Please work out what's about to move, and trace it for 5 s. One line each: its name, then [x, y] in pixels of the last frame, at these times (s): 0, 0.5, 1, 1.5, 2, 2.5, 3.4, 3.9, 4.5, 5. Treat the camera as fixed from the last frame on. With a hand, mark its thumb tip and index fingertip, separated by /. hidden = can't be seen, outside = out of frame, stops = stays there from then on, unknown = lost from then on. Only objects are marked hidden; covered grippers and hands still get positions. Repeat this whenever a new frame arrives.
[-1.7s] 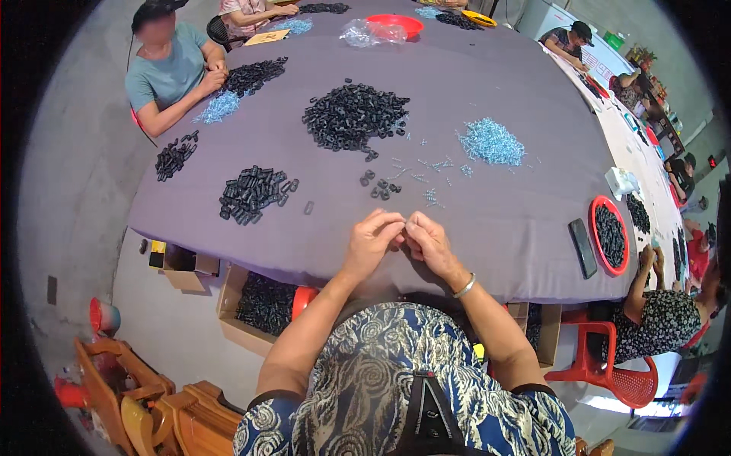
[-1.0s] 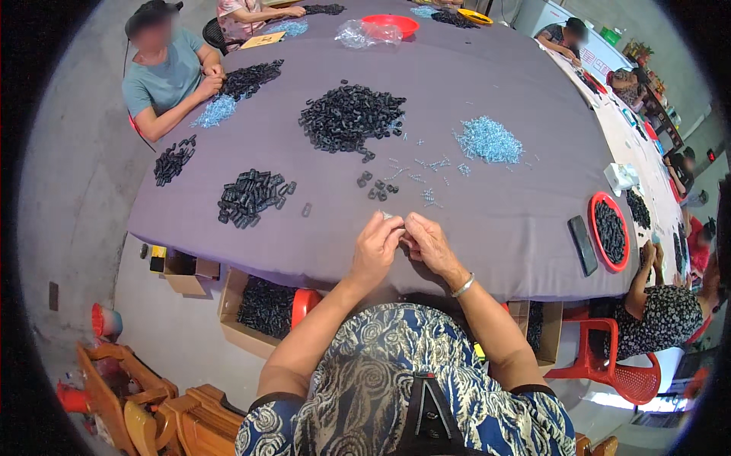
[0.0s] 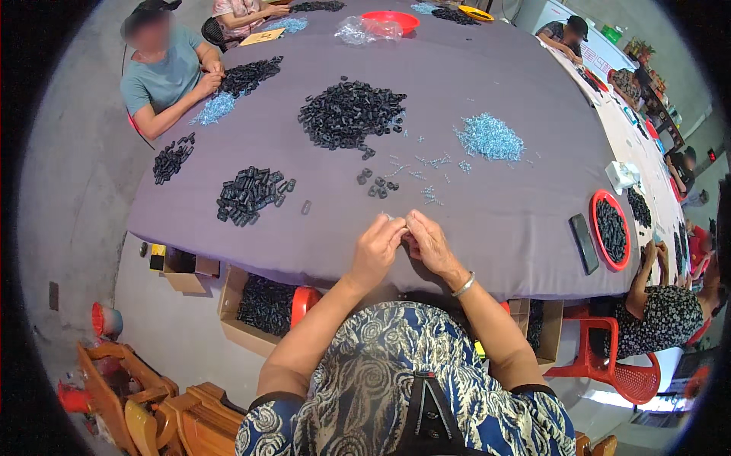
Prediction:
black plastic cord lock: hidden [405, 228] [412, 233] [414, 235] [411, 235] [412, 233] hidden hidden hidden [367, 206]
left hand: [401, 230]/[403, 221] [400, 231]/[401, 221] [406, 237]/[410, 224] [407, 232]/[411, 230] [408, 232]/[411, 233] [407, 236]/[412, 225] [411, 229]/[412, 216] [408, 227]/[408, 215] [412, 230]/[410, 221] [366, 213]/[367, 204]
right hand: [410, 220]/[410, 233] [410, 216]/[410, 233] [414, 223]/[415, 236] [419, 231]/[417, 237] [411, 235]/[401, 234] [415, 226]/[409, 233] [419, 214]/[415, 223] [420, 211]/[420, 216] [419, 215]/[422, 219] [409, 220]/[410, 225]

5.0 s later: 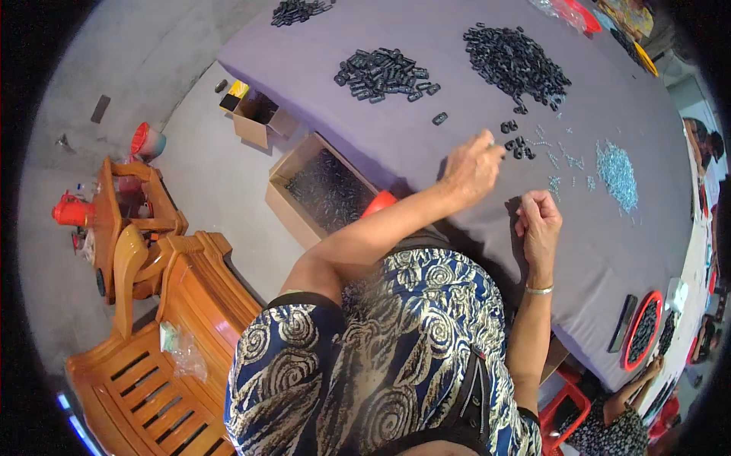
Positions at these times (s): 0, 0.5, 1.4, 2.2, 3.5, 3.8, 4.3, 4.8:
black plastic cord lock: [503, 156] [423, 84] [425, 52] stops
black plastic cord lock housing: [517, 153] [517, 153] [517, 153] [515, 150] [509, 158] [509, 159] [512, 165] [514, 169]
small metal spring: hidden hidden hidden hidden hidden [557, 166] [548, 167] [519, 173]
left hand: [495, 162]/[501, 154] [424, 99]/[424, 91] [497, 166]/[500, 162] [498, 164]/[501, 159] [506, 158]/[506, 153] [507, 162]/[508, 159] [509, 167]/[513, 167] [511, 171]/[514, 170]
right hand: [528, 195]/[526, 200] [524, 194]/[522, 201] [531, 185]/[525, 186] [518, 152]/[521, 150] [542, 166]/[539, 164] [561, 170]/[562, 168] [554, 172]/[553, 171] [528, 177]/[528, 174]

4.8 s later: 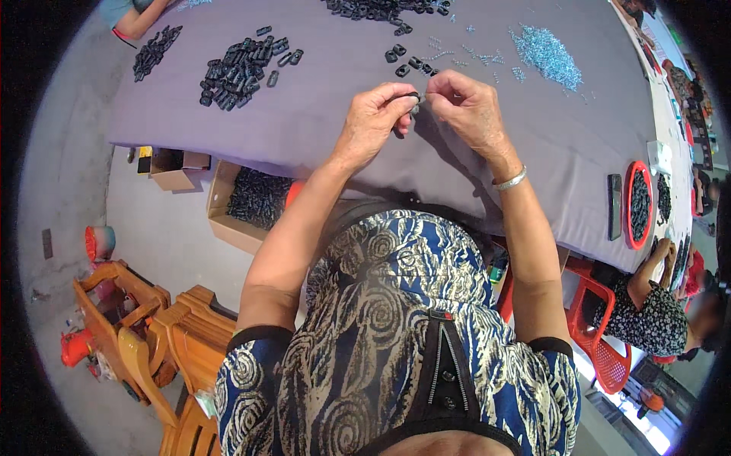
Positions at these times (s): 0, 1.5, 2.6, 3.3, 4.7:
black plastic cord lock plunger: [434, 73] [429, 70] [428, 96] [435, 90] [424, 96]
right hand: [436, 97]/[435, 93] [439, 72]/[439, 66] [434, 91]/[428, 91] [445, 86]/[430, 84] [434, 92]/[429, 93]

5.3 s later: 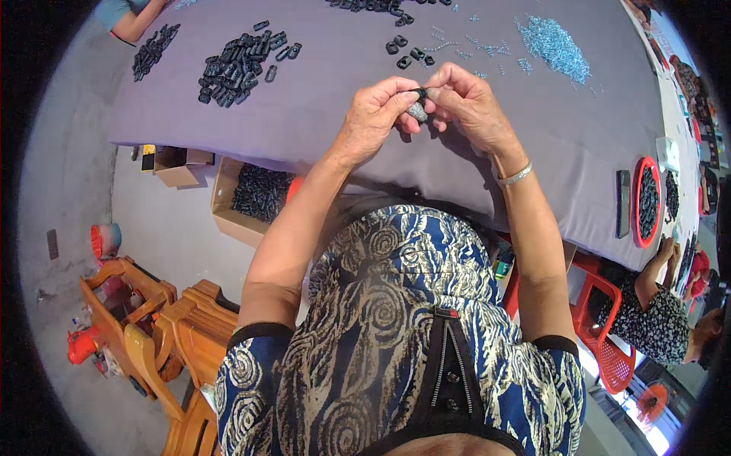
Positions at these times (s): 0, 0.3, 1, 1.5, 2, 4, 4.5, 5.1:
black plastic cord lock housing: [416, 91] [417, 94] [422, 105] [434, 126] [434, 115] [428, 100] [433, 104] [434, 108]
black plastic cord lock plunger: [424, 92] [426, 94] [432, 102] [436, 111] [440, 121] [446, 121] [453, 112] [443, 108]
left hand: [414, 95]/[423, 93] [416, 98]/[426, 99] [421, 110]/[430, 111] [430, 118]/[434, 121] [425, 106]/[432, 112] [415, 100]/[430, 96] [422, 105]/[436, 100] [429, 110]/[440, 110]
right hand: [432, 88]/[431, 92] [432, 93]/[433, 98] [437, 106]/[445, 108] [443, 128]/[450, 134] [443, 128]/[439, 122] [459, 128]/[458, 120] [462, 113]/[460, 108] [453, 104]/[448, 104]

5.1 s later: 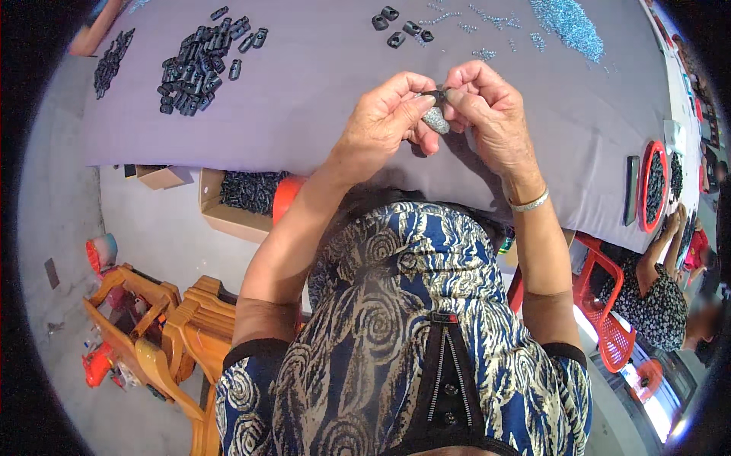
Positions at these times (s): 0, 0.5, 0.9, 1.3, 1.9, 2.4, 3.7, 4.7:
black plastic cord lock housing: [432, 95] [434, 98] [436, 102] [438, 109] [441, 121] [446, 129] [446, 128] [447, 121]
black plastic cord lock plunger: [443, 95] [444, 98] [445, 101] [446, 108] [450, 119] [457, 127] [458, 128] [454, 123]
left hand: [426, 97]/[438, 95] [429, 103]/[442, 99] [432, 106]/[444, 108] [435, 113]/[445, 114] [437, 122]/[446, 127] [442, 130]/[452, 135] [446, 132]/[451, 133] [443, 119]/[449, 125]
right hand: [454, 90]/[448, 89] [453, 91]/[451, 92] [454, 96]/[451, 98] [459, 108]/[459, 108] [464, 119]/[472, 118] [469, 128]/[477, 126] [473, 131]/[465, 121] [460, 122]/[458, 119]

